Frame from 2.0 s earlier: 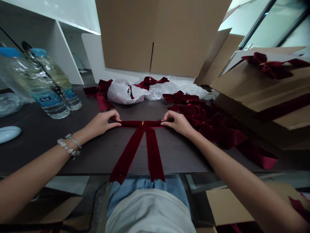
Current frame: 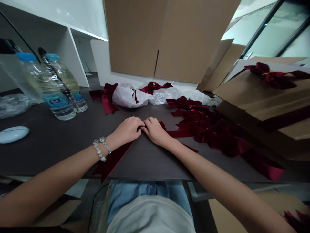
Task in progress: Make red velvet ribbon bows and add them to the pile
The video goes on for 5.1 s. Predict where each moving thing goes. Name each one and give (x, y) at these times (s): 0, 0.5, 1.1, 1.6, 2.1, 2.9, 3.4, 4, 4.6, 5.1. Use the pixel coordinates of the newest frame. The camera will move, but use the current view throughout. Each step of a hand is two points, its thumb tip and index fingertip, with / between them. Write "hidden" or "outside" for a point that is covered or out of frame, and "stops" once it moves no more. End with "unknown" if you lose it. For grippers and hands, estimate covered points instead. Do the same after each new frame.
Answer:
short red velvet strip: hidden hidden hidden hidden (139, 75) (142, 113) (143, 115) stops
left hand: (140, 128)/(143, 128) (126, 126)/(138, 127) (129, 125)/(138, 128) (131, 125)/(139, 128) (136, 123)/(141, 125) (140, 110)/(138, 111) (141, 119)/(134, 118) (141, 115)/(135, 115) (143, 117)/(137, 116) (143, 117)/(136, 115)
right hand: (141, 127)/(142, 125) (172, 121)/(171, 114) (141, 96)/(139, 96) unknown

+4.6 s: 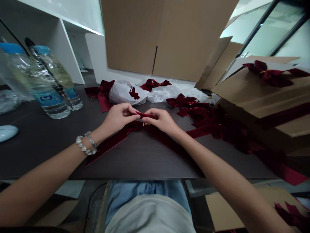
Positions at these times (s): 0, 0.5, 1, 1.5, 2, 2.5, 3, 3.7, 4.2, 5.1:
short red velvet strip: (142, 115) (142, 115) (142, 115) (142, 116) (143, 117) (142, 116) (142, 116) (143, 119) (144, 121) (143, 124)
left hand: (142, 116)/(135, 115) (142, 116)/(134, 114) (142, 115)/(139, 109) (142, 116)/(141, 113) (143, 117)/(142, 114) (142, 116)/(140, 113) (142, 115)/(139, 111) (139, 121)/(138, 122) (142, 129)/(143, 129) (143, 128)/(144, 129)
right hand: (142, 119)/(143, 119) (143, 118)/(144, 120) (143, 118)/(144, 121) (143, 119)/(145, 122) (143, 120)/(145, 122) (143, 119)/(145, 120) (143, 119)/(145, 120) (148, 115)/(148, 116) (145, 115)/(145, 115) (144, 120)/(143, 120)

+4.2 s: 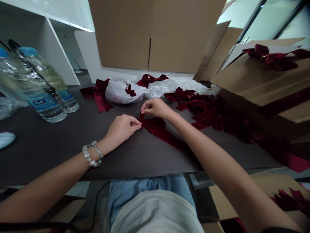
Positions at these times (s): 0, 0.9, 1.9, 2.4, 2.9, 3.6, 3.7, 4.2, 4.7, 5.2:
red velvet bow with gold tie: (144, 124) (143, 123) (143, 125) (141, 116) (134, 109) (134, 108) (134, 108) (133, 109) (127, 104) (134, 108)
left hand: (140, 126)/(141, 126) (141, 125)/(142, 126) (142, 131)/(141, 129) (138, 119)/(139, 115) (131, 104)/(131, 114) (133, 105)/(130, 107) (134, 106)/(131, 108) (135, 107)/(134, 104) (129, 102)/(126, 101) (139, 110)/(134, 108)
right hand: (142, 112)/(142, 112) (141, 117)/(141, 117) (143, 121)/(144, 123) (142, 111)/(146, 115) (135, 107)/(145, 111) (137, 106)/(140, 110) (138, 107)/(139, 110) (134, 106)/(136, 113) (140, 109)/(140, 108) (144, 101)/(144, 106)

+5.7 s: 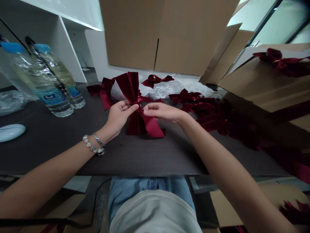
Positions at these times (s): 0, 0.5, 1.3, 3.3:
red velvet bow with gold tie: (137, 107) (135, 105) (125, 114) (76, 112)
left hand: (140, 105)/(135, 106) (139, 102)/(137, 101) (127, 108)/(129, 115) (76, 108)/(78, 109)
right hand: (142, 110)/(145, 114) (143, 116)/(148, 117) (124, 118)/(133, 116) (2, 36)/(22, 50)

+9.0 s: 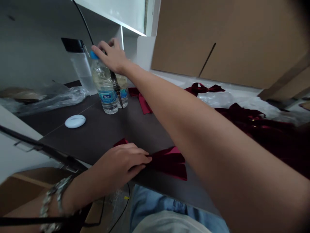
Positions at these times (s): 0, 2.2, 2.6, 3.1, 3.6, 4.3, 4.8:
red velvet bow with gold tie: hidden hidden (256, 118) (214, 135) (208, 169) (209, 141) (217, 130)
left hand: (145, 163)/(154, 159) (216, 170)/(217, 172) (221, 147)/(206, 124) (219, 137)/(202, 139) unknown

